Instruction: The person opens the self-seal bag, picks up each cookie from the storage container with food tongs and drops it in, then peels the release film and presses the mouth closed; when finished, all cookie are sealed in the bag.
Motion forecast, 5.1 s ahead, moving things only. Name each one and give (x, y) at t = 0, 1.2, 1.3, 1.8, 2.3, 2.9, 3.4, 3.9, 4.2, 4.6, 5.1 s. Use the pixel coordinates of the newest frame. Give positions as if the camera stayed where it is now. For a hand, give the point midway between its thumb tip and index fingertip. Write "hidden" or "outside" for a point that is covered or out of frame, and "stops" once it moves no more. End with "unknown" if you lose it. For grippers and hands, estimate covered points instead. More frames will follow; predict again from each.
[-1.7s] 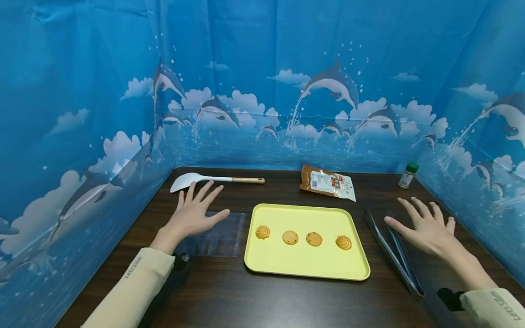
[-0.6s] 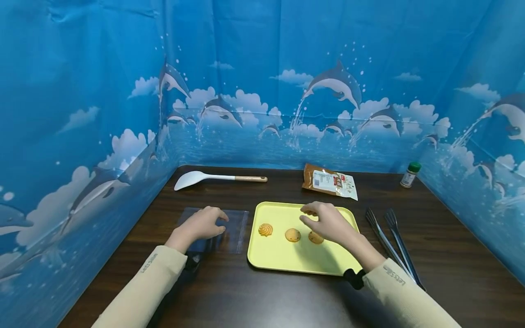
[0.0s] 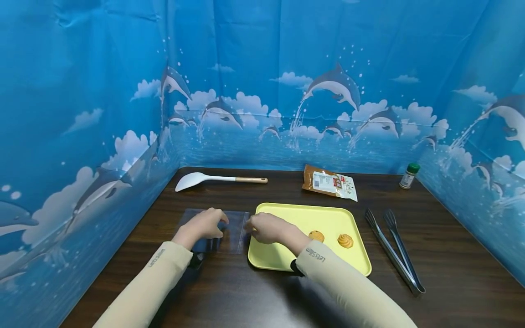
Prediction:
clear self-seal plastic bag: (223, 232) (220, 222) stops
metal food tongs: (395, 251) (395, 251) (395, 251) (395, 251) (395, 251) (395, 251) (395, 251) (391, 243) (391, 230) (372, 214) (336, 222)
left hand: (218, 231) (207, 219) (206, 217) (206, 217) (206, 220) stops
right hand: (242, 231) (237, 238) (238, 237) (240, 238) (257, 236) (312, 234) (387, 236) (396, 262) (399, 247) (384, 231) (347, 233)

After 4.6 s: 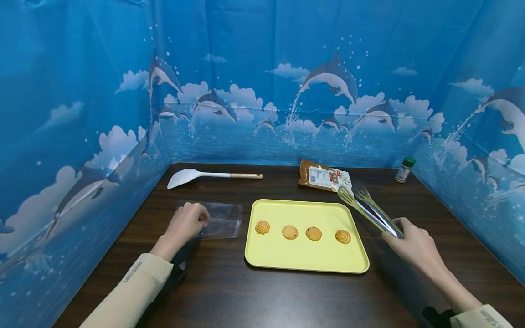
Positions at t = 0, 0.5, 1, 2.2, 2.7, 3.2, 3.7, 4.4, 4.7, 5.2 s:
metal food tongs: (372, 211) (335, 220) (300, 230) (291, 228) (272, 229) (261, 231) (248, 230) (237, 228) (241, 227) (268, 228)
swirl butter cookie: (262, 227) (262, 227) (262, 227) (261, 219) (242, 223) (232, 227) (221, 228) (211, 227) (210, 229) (209, 231)
right hand: (382, 227) (346, 231) (311, 239) (300, 241) (280, 236) (269, 237) (257, 235) (246, 234) (252, 232) (278, 234)

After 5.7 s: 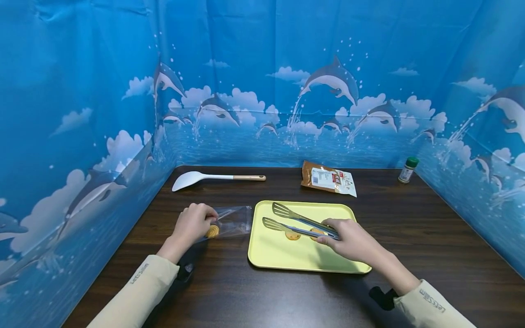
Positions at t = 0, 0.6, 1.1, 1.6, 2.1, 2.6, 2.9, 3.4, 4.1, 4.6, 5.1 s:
metal food tongs: (302, 224) (326, 236) (324, 236) (312, 232) (288, 223) (271, 226) (262, 227) (247, 228) (248, 228) (280, 226) (319, 229)
round chocolate chip cookie: (293, 234) (293, 234) (292, 234) (280, 230) (258, 220) (242, 226) (236, 228) (223, 230) stops
right hand: (313, 234) (337, 244) (333, 244) (323, 240) (297, 231) (278, 231) (271, 233) (257, 232) (259, 231) (290, 233) (329, 239)

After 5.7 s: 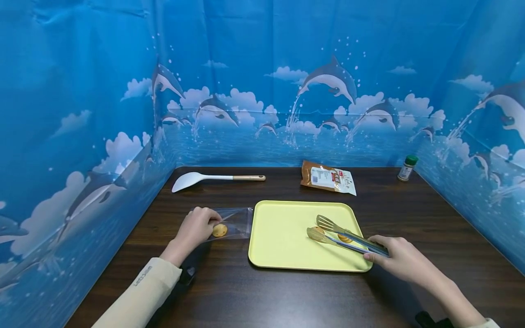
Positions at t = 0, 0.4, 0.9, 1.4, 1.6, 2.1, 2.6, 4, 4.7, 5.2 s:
metal food tongs: (348, 240) (345, 239) (336, 233) (308, 224) (296, 223) (275, 227) (263, 229) (274, 225) (320, 224) (359, 234)
round chocolate chip cookie: (317, 233) (314, 232) (304, 229) (278, 224) (268, 222) (249, 227) (239, 231) (224, 231) stops
right hand: (358, 249) (356, 248) (346, 243) (318, 233) (306, 231) (284, 231) (271, 233) (283, 230) (331, 233) (370, 246)

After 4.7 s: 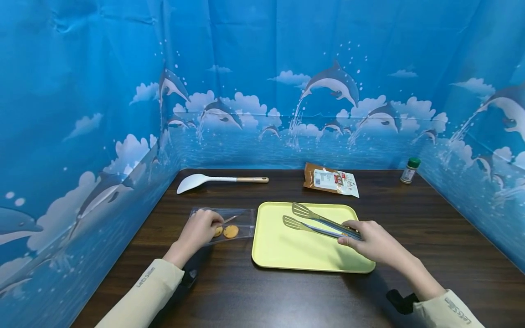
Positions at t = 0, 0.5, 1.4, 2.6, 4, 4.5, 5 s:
metal food tongs: (322, 225) (360, 235) (371, 239) (293, 220) (256, 230) (288, 223) (352, 215)
swirl butter cookie: (349, 236) (349, 236) (340, 232) (266, 218) (232, 231) stops
right hand: (333, 234) (372, 246) (386, 251) (303, 227) (266, 234) (298, 231) (361, 229)

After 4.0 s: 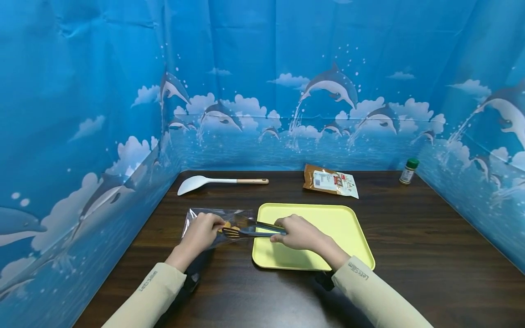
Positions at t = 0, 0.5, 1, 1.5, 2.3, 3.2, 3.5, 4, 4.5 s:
metal food tongs: (257, 231) (288, 222) (351, 215) (391, 226) (379, 237) stops
right hand: (266, 234) (299, 231) (360, 229) (399, 246) (338, 222) (243, 211) (238, 210) stops

